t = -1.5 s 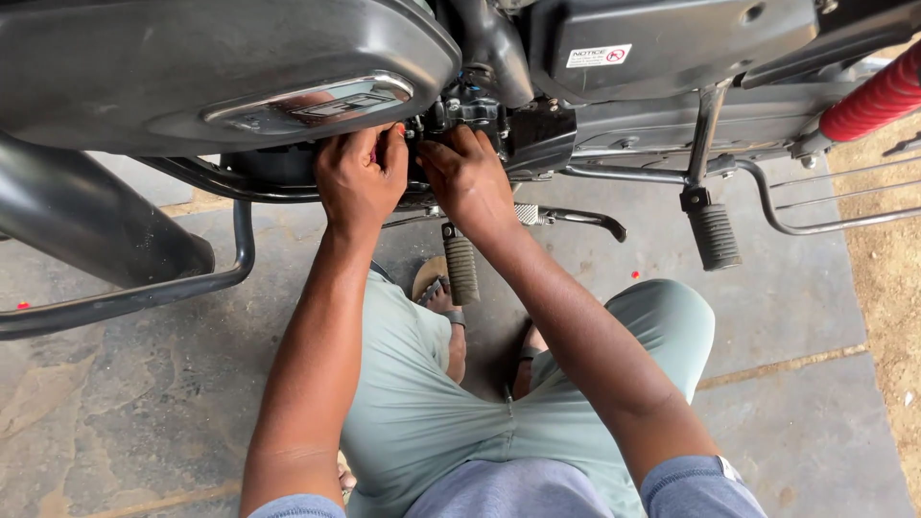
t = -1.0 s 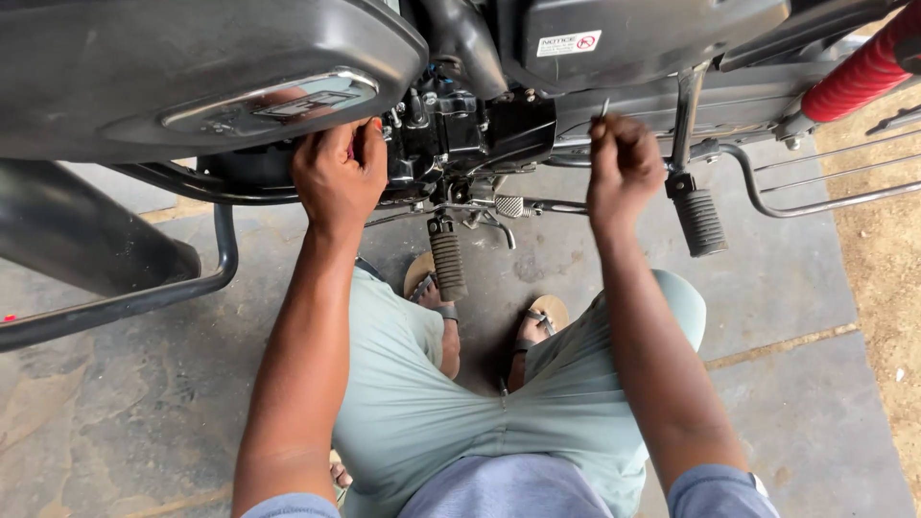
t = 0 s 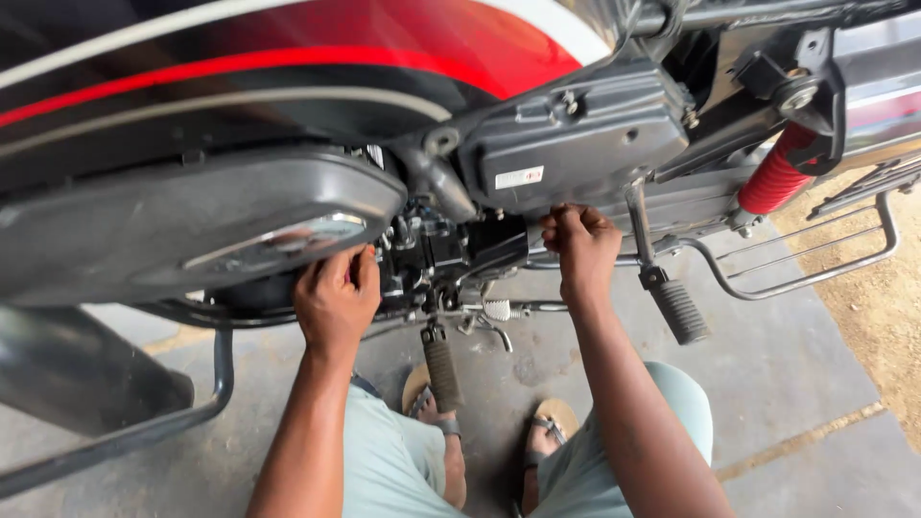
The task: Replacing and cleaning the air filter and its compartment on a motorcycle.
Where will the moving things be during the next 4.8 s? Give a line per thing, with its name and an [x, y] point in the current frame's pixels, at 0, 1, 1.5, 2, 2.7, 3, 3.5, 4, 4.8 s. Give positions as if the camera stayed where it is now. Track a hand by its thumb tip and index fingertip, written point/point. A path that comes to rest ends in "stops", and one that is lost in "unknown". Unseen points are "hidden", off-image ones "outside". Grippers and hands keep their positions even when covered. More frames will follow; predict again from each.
small silver bolt: hidden hidden hidden [560, 198] [572, 186] [551, 212] [515, 257] [477, 303] [494, 281]
maroon cleaning rag: hidden hidden hidden hidden hidden hidden hidden [424, 306] [468, 334]
left hand: [367, 248]/[364, 243] [364, 238]/[361, 228] [364, 239]/[361, 231] [364, 239]/[362, 233] [378, 231]/[378, 217] [374, 244]/[382, 215] [386, 234]/[386, 217] [430, 272]/[431, 260] [480, 290]/[485, 280]
right hand: [565, 206]/[556, 212] [565, 191]/[553, 202] [566, 191]/[551, 204] [567, 197]/[552, 207] [570, 189]/[562, 201] [562, 196]/[549, 206] [558, 192]/[554, 204] [496, 299]/[500, 270] [498, 295]/[500, 288]

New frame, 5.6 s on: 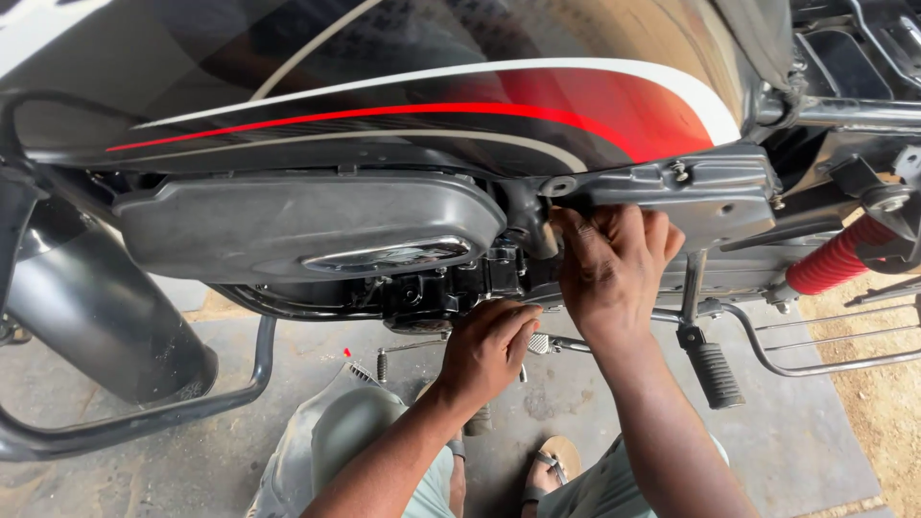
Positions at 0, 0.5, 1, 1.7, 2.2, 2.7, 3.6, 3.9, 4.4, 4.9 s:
small silver bolt: [548, 206] [575, 197] hidden hidden hidden hidden hidden hidden [625, 174] [625, 174]
maroon cleaning rag: hidden hidden hidden [607, 387] [609, 392] [574, 399] [556, 414] hidden hidden hidden
black motorcycle side cover with red stripe: [309, 439] [309, 439] [309, 439] [309, 439] [355, 434] [352, 431] [276, 433] [285, 391] [484, 391] [514, 365]
left hand: [535, 326]/[536, 310] [555, 329]/[562, 311] [550, 324]/[558, 307] [324, 459]/[296, 447] outside [362, 512]/outside outside [222, 457]/[225, 454] [375, 387]/[371, 398] [426, 324]/[432, 345]
right hand: [569, 232]/[554, 208] [571, 229]/[575, 212] unknown

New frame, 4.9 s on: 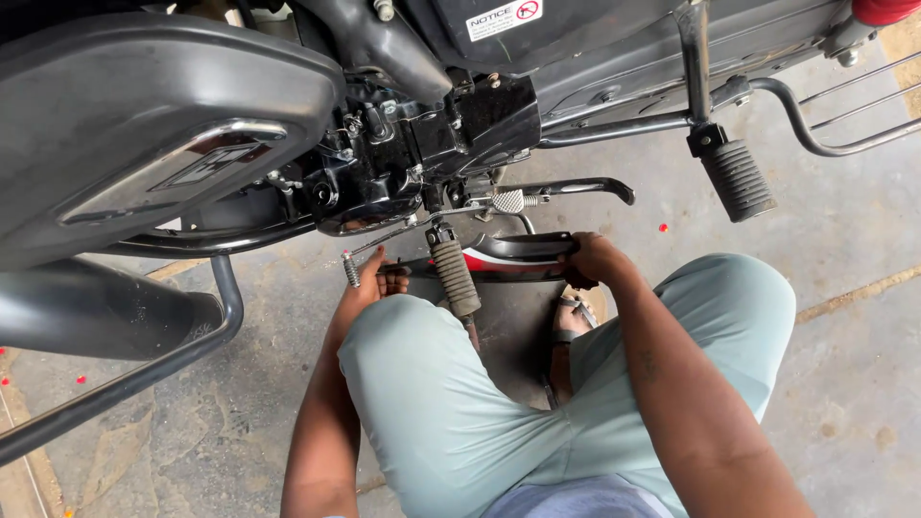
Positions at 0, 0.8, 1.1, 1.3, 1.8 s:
black motorcycle side cover with red stripe: [492, 260] [505, 238] [504, 232] [507, 226] [531, 230]
left hand: [380, 247]/[396, 266] [412, 235]/[420, 234] [420, 231]/[420, 245] [418, 238]/[416, 252] [326, 320]/[325, 307]
right hand: [559, 257]/[563, 259] [578, 213]/[583, 218] [574, 209]/[582, 191] [578, 203]/[590, 187] [569, 269]/[571, 257]

